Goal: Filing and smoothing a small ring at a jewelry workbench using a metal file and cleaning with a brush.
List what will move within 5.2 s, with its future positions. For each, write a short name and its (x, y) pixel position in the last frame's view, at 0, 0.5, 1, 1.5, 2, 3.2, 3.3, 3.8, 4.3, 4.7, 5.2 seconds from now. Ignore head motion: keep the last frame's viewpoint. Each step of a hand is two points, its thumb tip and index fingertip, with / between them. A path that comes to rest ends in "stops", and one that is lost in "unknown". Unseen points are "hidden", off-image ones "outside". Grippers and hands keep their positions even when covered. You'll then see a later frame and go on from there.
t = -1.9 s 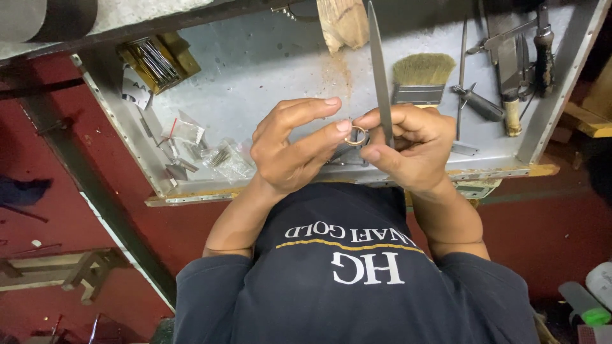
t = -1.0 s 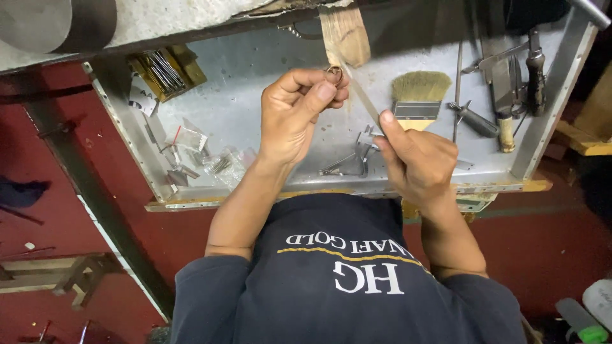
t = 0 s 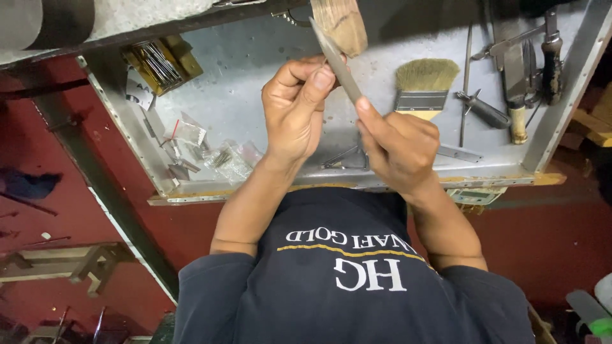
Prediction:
small gold ring: (326, 63) (330, 59) (326, 63) (324, 63) (331, 63) (332, 61) (327, 65) (328, 66) (323, 113) (322, 118) (338, 129)
tapered metal file: (338, 65) (350, 81) (344, 64) (339, 58) (356, 80) (363, 73) (343, 51) (355, 66) (464, 65) (461, 82) (461, 82)
wooden-handled paintbrush: (422, 100) (422, 100) (422, 100) (422, 100) (422, 100) (422, 100) (422, 100) (422, 100) (422, 100) (408, 117) (427, 110)
left hand: (325, 75)/(327, 75) (326, 75)/(327, 75) (326, 75)/(329, 75) (324, 75)/(327, 77) (324, 77)/(326, 78) (326, 74)/(327, 79) (325, 74)/(326, 80) (325, 75)/(326, 79) (318, 113)/(328, 117) (313, 118)/(329, 121) (338, 131)/(332, 130)
right hand: (365, 118)/(363, 105) (372, 128)/(372, 117) (366, 119)/(363, 108) (361, 115)/(358, 102) (374, 124)/(376, 115) (380, 118)/(380, 107) (369, 104)/(366, 94) (376, 107)/(373, 98) (476, 93)/(488, 79) (417, 127)/(398, 127) (424, 92)/(448, 84)

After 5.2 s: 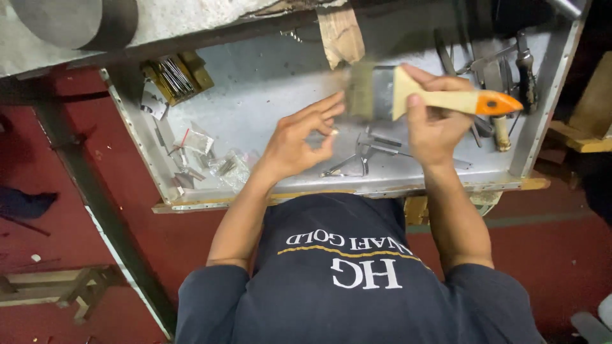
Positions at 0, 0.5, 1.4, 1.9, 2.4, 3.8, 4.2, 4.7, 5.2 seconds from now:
small gold ring: (334, 133) (306, 98) (318, 159) (310, 154) (307, 154) (336, 160) (356, 157) stops
tapered metal file: (447, 63) (447, 63) (447, 63) (447, 63) (420, 90) (386, 124) (410, 96) (409, 108) (428, 133)
wooden-handled paintbrush: (406, 94) (407, 105) (397, 118) stops
left hand: (333, 134)/(328, 133) (304, 102)/(320, 97) (318, 173)/(295, 116) (313, 168)/(300, 127) (305, 167)/(305, 138) (325, 160)/(331, 144) (346, 165)/(349, 146) (354, 166)/(351, 154) (348, 162)/(332, 144)
right hand: (409, 97)/(430, 91) (406, 103)/(429, 99) (438, 137)/(434, 131) (458, 120)/(466, 126) (461, 112)/(467, 106) (358, 156)/(359, 144) (361, 158)/(368, 148) (363, 157)/(370, 148) (363, 156)/(364, 151)

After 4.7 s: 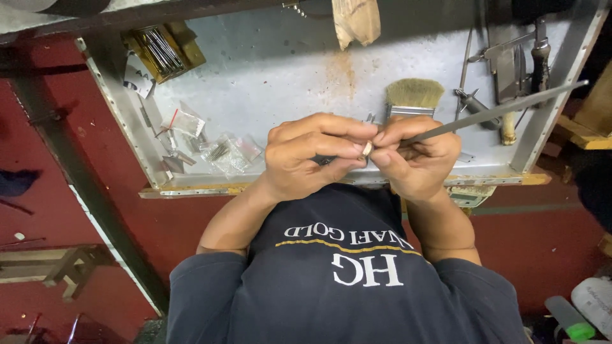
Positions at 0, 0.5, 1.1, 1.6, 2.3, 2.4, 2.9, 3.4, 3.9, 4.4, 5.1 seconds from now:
tapered metal file: (492, 113) (484, 144) (487, 138) (482, 133) (477, 132) (477, 131) (487, 132) (486, 132) (486, 130) (483, 128) (472, 103)
left hand: (367, 160)/(366, 148) (361, 156)/(346, 136) (359, 156)/(342, 132) (358, 161)/(348, 133) (357, 162)/(351, 138) (358, 162)/(353, 138) (361, 163)/(359, 149) (362, 163)/(362, 153) (365, 164)/(362, 155) (355, 161)/(350, 138) (365, 147)/(366, 135)
right hand: (374, 150)/(381, 140) (376, 149)/(376, 144) (373, 146)/(373, 140) (373, 147)/(371, 140) (372, 146)/(371, 138) (372, 146)/(371, 138) (373, 145)/(373, 138) (373, 144)/(372, 137) (373, 145)/(372, 137) (370, 149)/(372, 141) (376, 134)/(377, 123)

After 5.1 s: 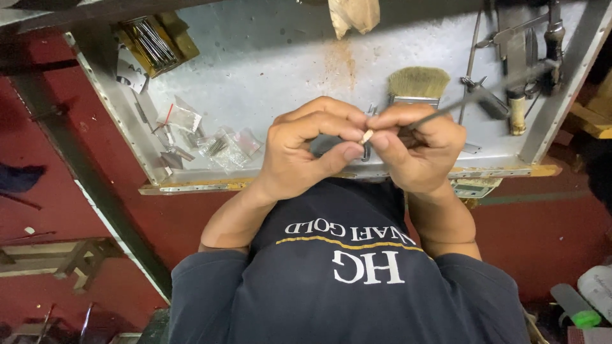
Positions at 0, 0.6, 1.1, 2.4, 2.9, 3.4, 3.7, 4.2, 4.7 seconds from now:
small gold ring: (366, 137) (347, 46) (347, 46) (350, 49) stops
tapered metal file: (478, 96) (367, 64) (366, 60) (372, 67) (369, 65) stops
left hand: (364, 144)/(364, 132) (349, 60)/(343, 47) stops
right hand: (376, 130)/(377, 118) (389, 119)/(395, 96) (385, 117)/(387, 98) (394, 117)/(385, 103) (389, 113)/(382, 101) (389, 109)/(380, 99) (386, 110)/(377, 100) (388, 111)/(379, 102) (384, 110)/(376, 100)

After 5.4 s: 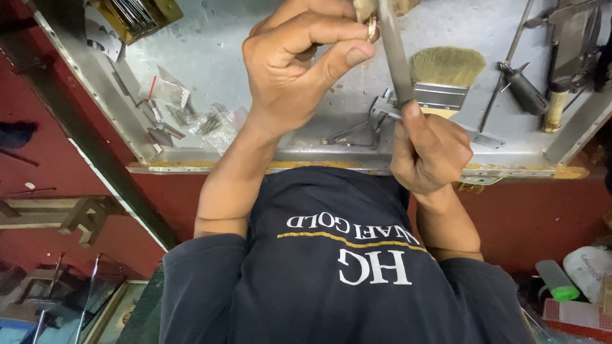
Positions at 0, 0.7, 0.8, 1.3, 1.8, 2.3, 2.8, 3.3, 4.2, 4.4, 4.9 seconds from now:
small gold ring: (372, 29) (372, 35) (371, 35) (381, 65) (384, 136) (385, 147) (384, 151) (390, 146) (390, 146) (394, 148) (368, 59)
tapered metal file: (395, 50) (390, 50) (389, 44) (439, 54) (481, 55) (488, 57) (493, 62) (516, 58) (513, 62) (509, 55) (428, 29)
left hand: (371, 46)/(363, 32) (374, 45)/(367, 34) (373, 46)/(365, 33) (377, 85)/(377, 74) (377, 145)/(386, 129) (380, 151)/(388, 135) (384, 173)/(388, 139) (376, 156)/(382, 142) (376, 159)/(380, 148) (385, 168)/(385, 154) (367, 78)/(369, 60)
right hand: (410, 118)/(412, 106) (411, 110)/(405, 103) (407, 107)/(402, 100) (416, 129)/(454, 82) (392, 138)/(403, 128) (385, 149)/(397, 137) (389, 151)/(397, 136) (402, 144)/(408, 131) (403, 144)/(408, 128) (408, 142)/(409, 124) (413, 115)/(440, 79)

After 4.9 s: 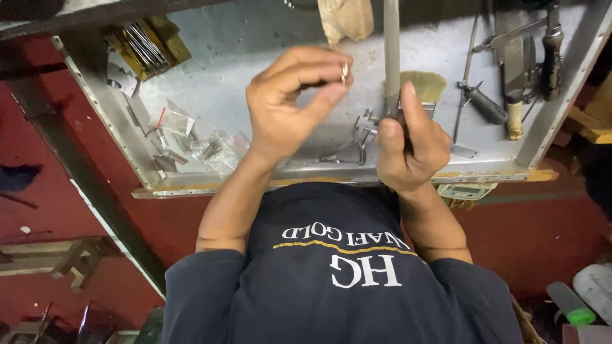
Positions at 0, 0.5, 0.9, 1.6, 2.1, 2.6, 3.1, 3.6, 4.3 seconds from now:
small gold ring: (344, 73) (342, 61) (342, 61) (341, 61) (337, 55) (340, 57) stops
tapered metal file: (392, 53) (358, 68) (360, 69) (360, 69) (383, 94) (346, 95) (354, 88) (329, 64) (340, 79)
left hand: (345, 88)/(345, 73) (338, 70)/(338, 60) (340, 68)/(339, 62) (339, 66)/(339, 62) (330, 64)/(335, 59) (322, 62)/(336, 58) (327, 61)/(338, 59) (325, 63)/(340, 55) (326, 63)/(338, 61)
right hand: (389, 122)/(407, 91) (377, 125)/(379, 112) (375, 129)/(380, 113) (373, 125)/(375, 114) (380, 132)/(391, 118) (379, 136)/(379, 126) (387, 135)/(385, 127) (376, 113)/(372, 105) (382, 122)/(379, 115)

